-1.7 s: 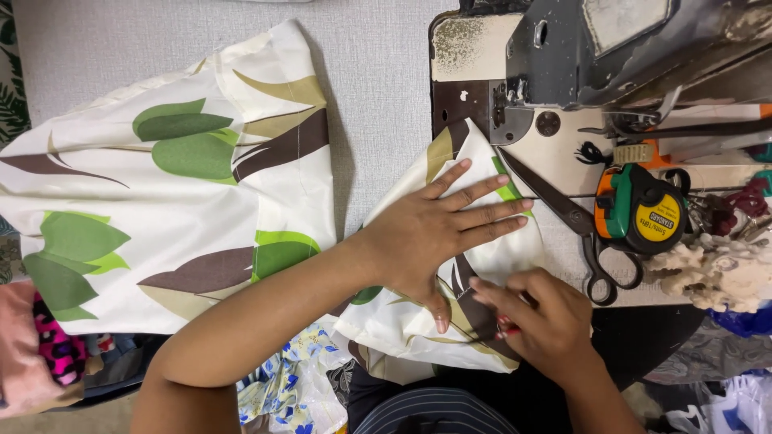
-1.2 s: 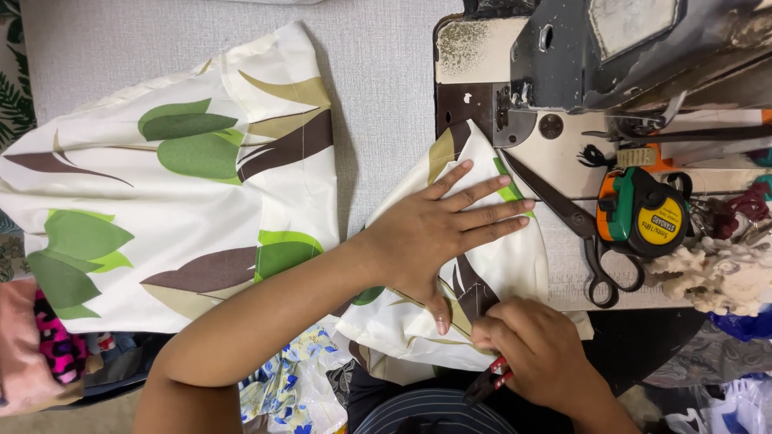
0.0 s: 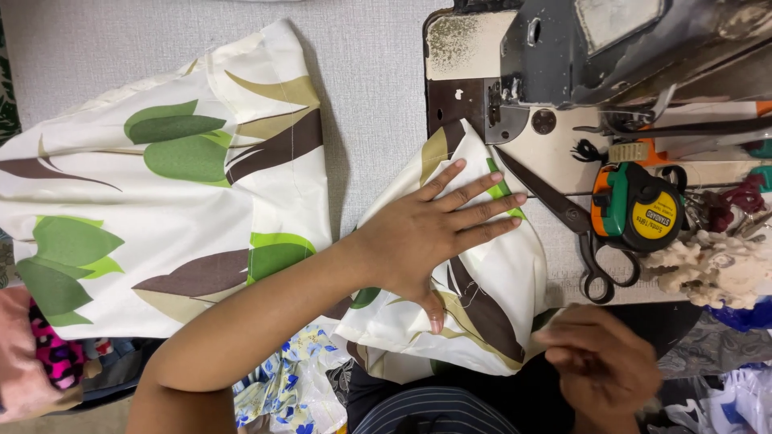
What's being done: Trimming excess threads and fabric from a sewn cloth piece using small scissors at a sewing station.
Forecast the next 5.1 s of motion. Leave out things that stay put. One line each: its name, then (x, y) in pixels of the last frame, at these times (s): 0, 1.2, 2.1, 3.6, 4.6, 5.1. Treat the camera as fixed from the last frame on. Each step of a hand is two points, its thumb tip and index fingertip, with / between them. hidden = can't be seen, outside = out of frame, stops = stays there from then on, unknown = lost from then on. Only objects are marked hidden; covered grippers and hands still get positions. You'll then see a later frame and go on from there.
small red-handled thread snips: hidden (494, 292) (493, 289) (486, 299) (485, 302) (485, 306)
left hand: (445, 346)/(518, 220) (452, 348)/(519, 256) stops
right hand: (545, 349)/(543, 331) (480, 298)/(504, 279) (482, 295)/(504, 275) (478, 304)/(493, 283) (480, 308)/(493, 287) (482, 310)/(492, 291)

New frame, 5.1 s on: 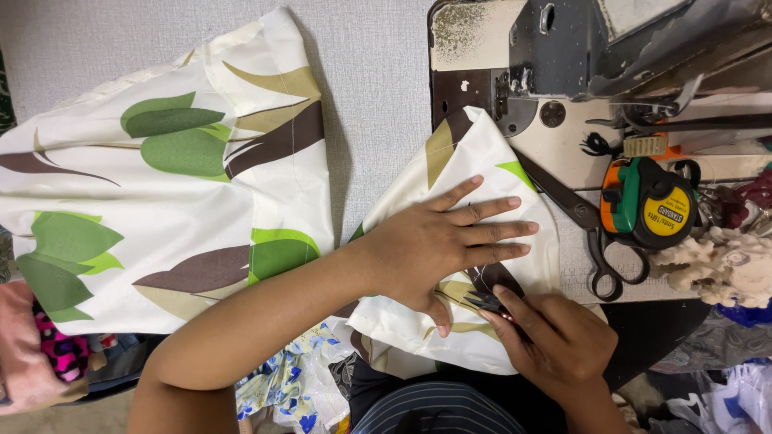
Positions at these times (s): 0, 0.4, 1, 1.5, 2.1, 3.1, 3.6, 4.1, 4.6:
small red-handled thread snips: (491, 304) (488, 306) (486, 314) (481, 313) (478, 321) (473, 319) (473, 320) (470, 321) (470, 327)
left hand: (454, 349)/(525, 249) (445, 355)/(525, 248) (445, 356)/(524, 249) (442, 355)/(522, 247) (437, 360)/(522, 247) stops
right hand: (488, 308)/(498, 289) (483, 311)/(497, 293) (481, 316)/(493, 303) (472, 317)/(488, 300) (468, 326)/(484, 305) (466, 320)/(477, 306) (462, 322)/(478, 308) (462, 324)/(478, 307) (463, 328)/(474, 315)

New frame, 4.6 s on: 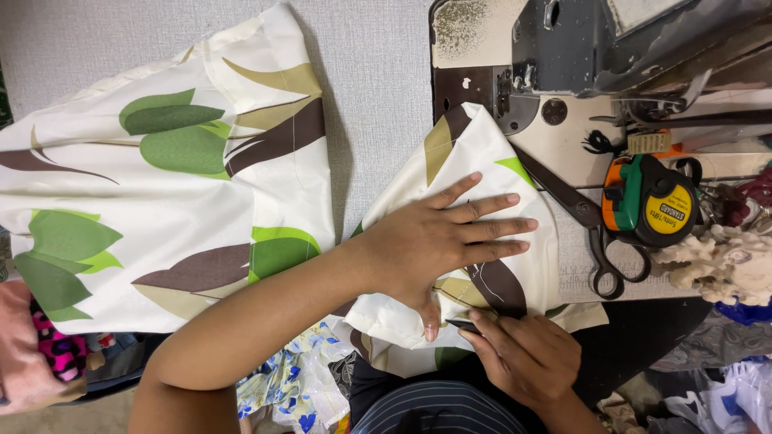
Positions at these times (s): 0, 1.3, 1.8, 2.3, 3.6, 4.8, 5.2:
white leaf-print cloth: (451, 280) (451, 282) (452, 283) (454, 283) (445, 307) (450, 300) (450, 303)
small red-handled thread snips: (470, 325) (494, 301) (521, 321) (596, 343) (722, 377) (507, 288) (504, 288)
left hand: (435, 358)/(523, 244) (433, 348)/(525, 230) (438, 353)/(526, 235) (459, 345)/(529, 236) (496, 297)/(499, 300) (502, 273)/(499, 261) (502, 274)/(496, 263)
right hand: (463, 326)/(474, 313) (521, 271)/(489, 262) (544, 278)/(514, 279) (569, 329)/(568, 315) (675, 318)/(697, 330) (504, 291)/(526, 299) (500, 282)/(528, 303)

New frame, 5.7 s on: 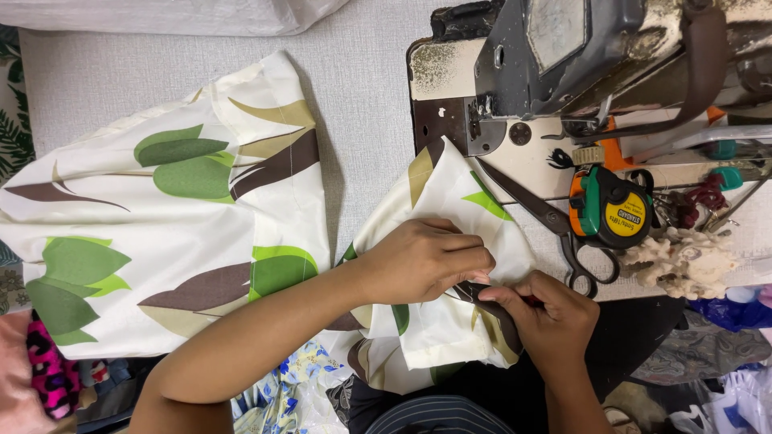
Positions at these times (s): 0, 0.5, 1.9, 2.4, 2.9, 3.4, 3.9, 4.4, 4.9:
white leaf-print cloth: (440, 307) (427, 293) (410, 319) (400, 322) stops
small red-handled thread snips: (487, 293) (463, 387) (582, 300) (503, 315) (549, 311) (460, 308) (534, 340) (482, 360) (452, 331)
left hand: (483, 271)/(479, 266) (467, 225)/(460, 230) (446, 330)/(498, 261) (421, 333)/(494, 261) (421, 332)/(494, 261) (425, 336)/(495, 259) (426, 336)/(496, 260) (421, 333)/(493, 260) (420, 329)/(493, 262)
right hand: (482, 286)/(516, 308) (435, 365)/(462, 354) (541, 259)/(581, 250) (502, 297)/(486, 284) (535, 293)/(528, 300) (501, 301)/(472, 291) (516, 299)/(539, 327) (451, 325)/(485, 336) (479, 301)/(457, 300)

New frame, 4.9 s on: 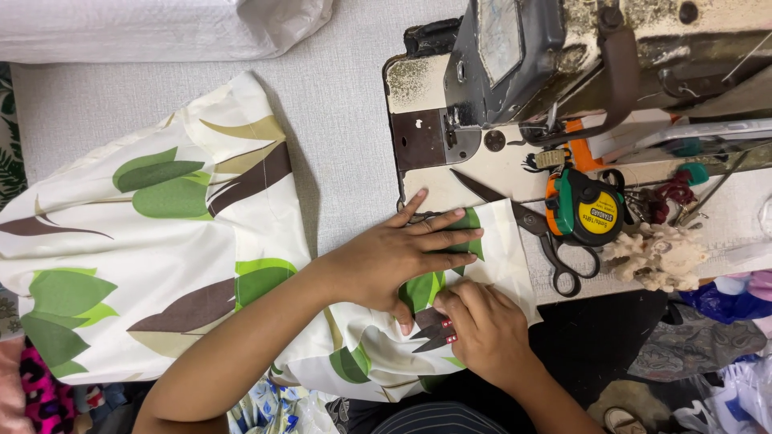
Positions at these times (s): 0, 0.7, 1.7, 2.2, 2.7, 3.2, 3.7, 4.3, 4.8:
white leaf-print cloth: (386, 328) (386, 329) (385, 330) (385, 329) (384, 331) (386, 333) (408, 360) (481, 381) (499, 409)
small red-handled thread snips: (437, 333) (494, 352) (479, 354) (463, 317) (460, 324) (472, 344) (510, 386) (572, 367) (629, 372)
left hand: (407, 333)/(473, 263) (407, 338)/(474, 263) (405, 339)/(474, 264) (406, 342)/(472, 263) (408, 344)/(472, 264) (412, 345)/(476, 267) (420, 354)/(486, 265) (467, 329)/(494, 294) (549, 378)/(559, 339)
right hand: (462, 301)/(441, 302) (468, 323)/(477, 312) (507, 346)/(484, 338) (487, 305)/(462, 298) (474, 293)/(465, 303) (496, 316)/(474, 322) (482, 358)/(478, 336) (538, 348)/(566, 330) (583, 369)/(581, 365)

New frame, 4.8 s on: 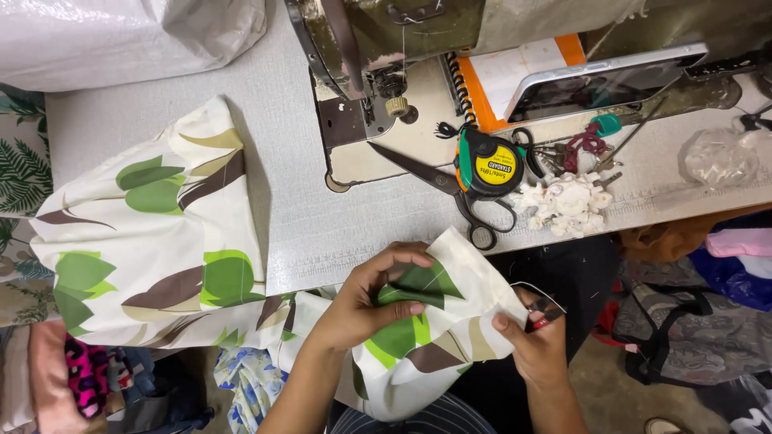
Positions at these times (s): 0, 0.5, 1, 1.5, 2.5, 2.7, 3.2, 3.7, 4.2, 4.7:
white leaf-print cloth: (398, 344) (410, 341) (415, 360) (416, 361) (380, 368) (367, 374) (344, 379) (339, 311) (339, 278) (337, 275)
small red-handled thread snips: (540, 317) (557, 314) (551, 315) (541, 315) (453, 324) (443, 326) (416, 326) (528, 211) (627, 109) (632, 117)
left hand: (425, 306)/(430, 268) (436, 310)/(446, 281) (438, 328)/(456, 349) (462, 323)/(465, 325) (427, 352)/(442, 291) (415, 358)/(431, 293) (389, 361)/(403, 298) (347, 282)/(347, 241) (334, 241)/(333, 215) (328, 244)/(329, 215)
right hand: (494, 315)/(500, 315) (505, 304)/(521, 324) (496, 312)/(490, 300) (488, 304)/(493, 316) (443, 328)/(455, 309) (434, 332)/(447, 309) (406, 330)/(420, 308) (598, 186)/(627, 242) (592, 96)/(635, 125) (595, 102)/(637, 121)

